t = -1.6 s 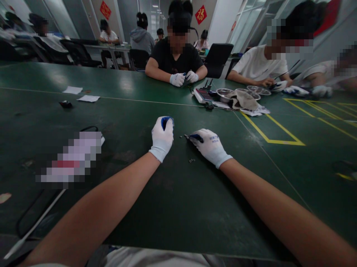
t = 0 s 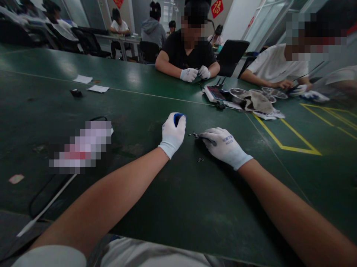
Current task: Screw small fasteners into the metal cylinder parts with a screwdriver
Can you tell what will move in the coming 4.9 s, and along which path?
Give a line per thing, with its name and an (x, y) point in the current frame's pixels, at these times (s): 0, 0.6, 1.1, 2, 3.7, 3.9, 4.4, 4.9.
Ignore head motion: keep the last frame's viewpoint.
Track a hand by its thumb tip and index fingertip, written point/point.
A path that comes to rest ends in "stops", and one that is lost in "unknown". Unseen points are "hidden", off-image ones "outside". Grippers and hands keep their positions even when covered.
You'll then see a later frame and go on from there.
metal cylinder with thin shaft: (181, 118) (179, 118) (179, 119) (180, 119) (193, 116) (195, 119) (208, 115) (208, 81)
metal cylinder with silver rim: hidden hidden hidden hidden (277, 134) (277, 134) (277, 134) (283, 125)
left hand: (183, 116)/(184, 120) (185, 116)/(185, 121) (185, 117)/(184, 120) (185, 117)/(185, 121) (178, 124)/(181, 115) (178, 127)/(183, 119) (182, 129)/(186, 121) (187, 135)/(186, 133)
right hand: (204, 139)/(198, 137) (202, 138)/(198, 137) (202, 137)/(197, 135) (200, 138)/(195, 138) (308, 154)/(310, 157) (297, 149)/(302, 151) (271, 129)/(283, 128) (261, 127)/(272, 124)

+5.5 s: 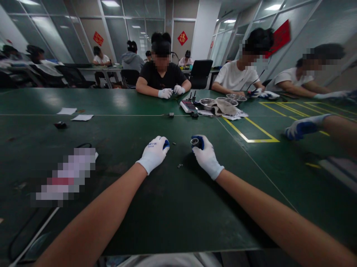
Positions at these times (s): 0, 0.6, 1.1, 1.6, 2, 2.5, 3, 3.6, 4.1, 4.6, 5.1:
metal cylinder with silver rim: (195, 142) (186, 151) (186, 154) (192, 162) (191, 155) (193, 151) (190, 154) (191, 160) (191, 161) (190, 162) (191, 164)
left hand: (167, 147)/(168, 145) (180, 151)/(183, 145) (184, 155)/(184, 157) (190, 167)/(190, 168) (179, 152)/(180, 147) (172, 144)/(172, 143) (178, 149)/(181, 145) (187, 163)/(190, 163) (186, 164)/(189, 166) stops
right hand: (194, 147)/(192, 139) (184, 157)/(182, 151) (183, 159)/(179, 154) (190, 168)/(185, 159) (192, 161)/(191, 151) (190, 156)/(188, 149) (187, 159)/(183, 154) (184, 167)/(186, 161) (184, 168)/(186, 163) stops

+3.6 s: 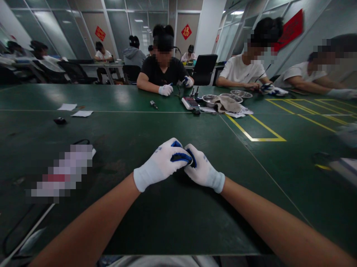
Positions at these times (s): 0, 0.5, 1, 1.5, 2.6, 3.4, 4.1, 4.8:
metal cylinder with silver rim: (189, 159) (189, 160) (189, 161) (190, 164) (189, 149) (191, 152) (191, 157) (191, 156)
left hand: (186, 162)/(190, 161) (185, 163)/(188, 164) (186, 163)/(188, 165) (186, 164)/(186, 165) (173, 146)/(173, 144) (182, 147)/(184, 142) (189, 160)/(191, 161) (187, 157)/(189, 155)
right hand: (183, 165)/(185, 160) (183, 167)/(185, 161) (182, 167)/(184, 163) (180, 167)/(182, 163) (184, 154)/(187, 146) (184, 157)/(187, 151) (180, 161)/(186, 158) (181, 160)/(186, 157)

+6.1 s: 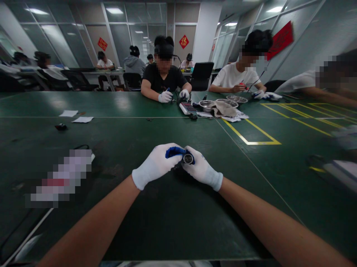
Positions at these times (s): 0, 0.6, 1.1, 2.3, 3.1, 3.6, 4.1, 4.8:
metal cylinder with silver rim: (189, 159) (188, 159) (188, 161) (188, 164) (188, 163) (194, 157) (205, 147) (200, 149)
small black plastic part: hidden hidden hidden hidden hidden (186, 156) (185, 149) (165, 141)
left hand: (182, 157)/(186, 154) (183, 158)/(186, 157) (186, 164)/(189, 165) (186, 167)/(187, 167) (184, 165)/(185, 161) (195, 165)/(188, 154) (183, 154)/(188, 143) (165, 139)/(166, 142)
right hand: (181, 164)/(186, 161) (183, 164)/(187, 161) (178, 165)/(184, 163) (178, 170)/(178, 165) (179, 169)/(179, 165) (188, 150)/(190, 152) (202, 141)/(200, 137) (191, 147)/(194, 148)

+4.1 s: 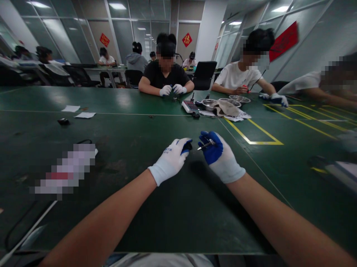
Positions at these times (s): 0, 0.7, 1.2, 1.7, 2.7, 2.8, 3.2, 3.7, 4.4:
metal cylinder with silver rim: (208, 145) (203, 146) (202, 147) (199, 151) (197, 149) stops
small black plastic part: (187, 146) (168, 138) (170, 138) (172, 138) (178, 141) (182, 142) stops
left hand: (186, 152)/(191, 141) (168, 137)/(169, 139) (173, 139)/(169, 139) (174, 141)/(173, 137) (179, 146)/(177, 137) (182, 149)/(182, 140) (181, 153)/(182, 139) (177, 141)/(175, 150) (182, 148)/(179, 141)
right hand: (205, 139)/(202, 135) (194, 144)/(197, 146) (193, 144)/(196, 147) (187, 150)/(189, 150) (187, 147)/(187, 138) (187, 145)/(186, 138) (186, 146)/(186, 145) (189, 142)/(188, 144) (188, 143)/(188, 144)

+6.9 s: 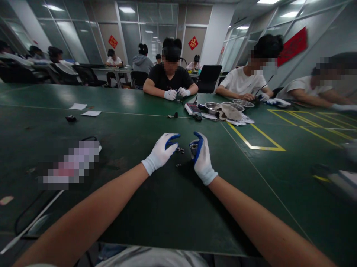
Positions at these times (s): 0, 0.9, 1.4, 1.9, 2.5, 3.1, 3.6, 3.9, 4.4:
small metal fitting: (180, 150) (180, 150) (180, 150) (180, 150) (179, 150) (182, 150) (190, 153) (190, 151) (187, 150)
left hand: (179, 146)/(181, 137) (168, 136)/(167, 137) (170, 137)/(169, 137) (172, 137)/(170, 139) (172, 138)/(170, 139) (173, 138)/(171, 139) stops

